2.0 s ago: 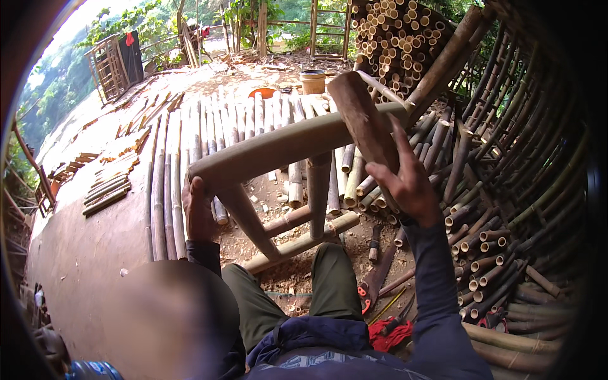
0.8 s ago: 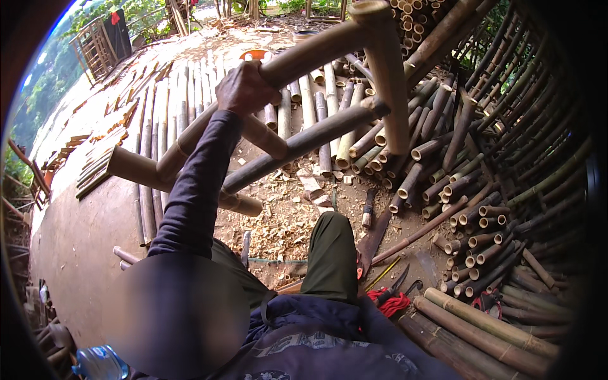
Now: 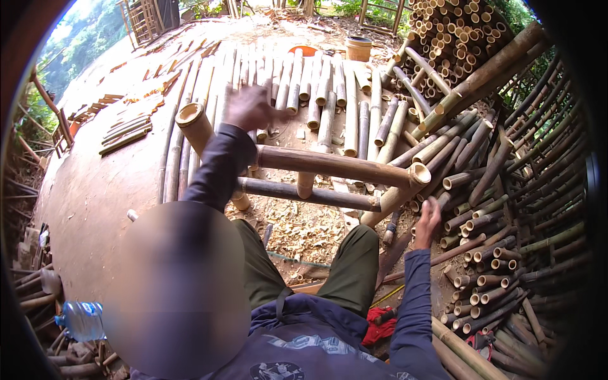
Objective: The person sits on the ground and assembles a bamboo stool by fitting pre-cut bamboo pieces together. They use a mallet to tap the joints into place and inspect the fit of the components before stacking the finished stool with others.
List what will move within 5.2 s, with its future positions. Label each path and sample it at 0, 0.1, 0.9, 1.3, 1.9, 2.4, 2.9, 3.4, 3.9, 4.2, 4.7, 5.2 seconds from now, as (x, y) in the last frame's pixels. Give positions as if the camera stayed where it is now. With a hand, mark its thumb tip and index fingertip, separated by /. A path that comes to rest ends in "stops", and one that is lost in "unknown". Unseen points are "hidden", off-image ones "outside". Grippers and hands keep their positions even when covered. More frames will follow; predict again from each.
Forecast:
bamboo stool frame: (306, 180) (309, 175) (303, 197) (302, 198) (316, 160) (310, 149) (306, 147) (325, 133) (381, 75) (407, 84) (395, 72) (416, 48)
left hand: (287, 109)/(269, 73) (233, 89)/(211, 72) (159, 171)/(160, 174) (155, 169)/(156, 174) (226, 74)/(215, 80) (339, 223)/(351, 201) (290, 118)/(286, 126) (308, 96)/(312, 108) (398, 48)/(389, 59) (344, 98)/(338, 102) (288, 124)/(286, 123) (298, 104)/(295, 103)
right hand: (426, 201)/(428, 196) (431, 171)/(437, 164) (431, 211)/(429, 212) (430, 212)/(428, 212) (408, 135)/(413, 141) (395, 127)/(404, 125) (392, 125)/(400, 124) (383, 126)/(395, 99) (419, 97)/(423, 81) (441, 86)/(443, 81) (421, 66)/(425, 63) (430, 54)/(437, 47)

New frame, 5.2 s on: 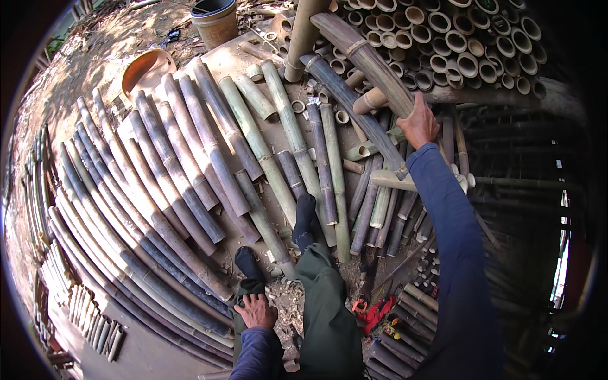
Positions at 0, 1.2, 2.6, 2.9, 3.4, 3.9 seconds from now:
bamboo stool frame: (372, 100) (322, 138) (353, 105) stops
short bamboo offcut: (352, 166) (356, 168) (414, 241) (382, 230) (348, 156) (251, 16)
left hand: (271, 309)/(260, 300) (311, 140)/(302, 141) (360, 80)/(342, 83) (339, 152)/(325, 146) (268, 306)/(255, 295) (278, 306)/(266, 301)
right hand: (401, 120)/(415, 100) (368, 164)/(367, 161) (426, 234)/(426, 236) (395, 223)/(395, 226) (360, 152)/(361, 155) (266, 60)/(275, 42)

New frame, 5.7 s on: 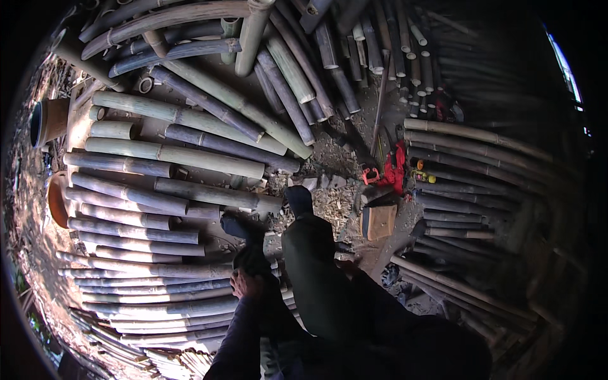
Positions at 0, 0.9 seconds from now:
left hand: (258, 278)/(243, 269) (309, 280)/(306, 278)
right hand: (331, 244)/(330, 246) (397, 205)/(398, 201)

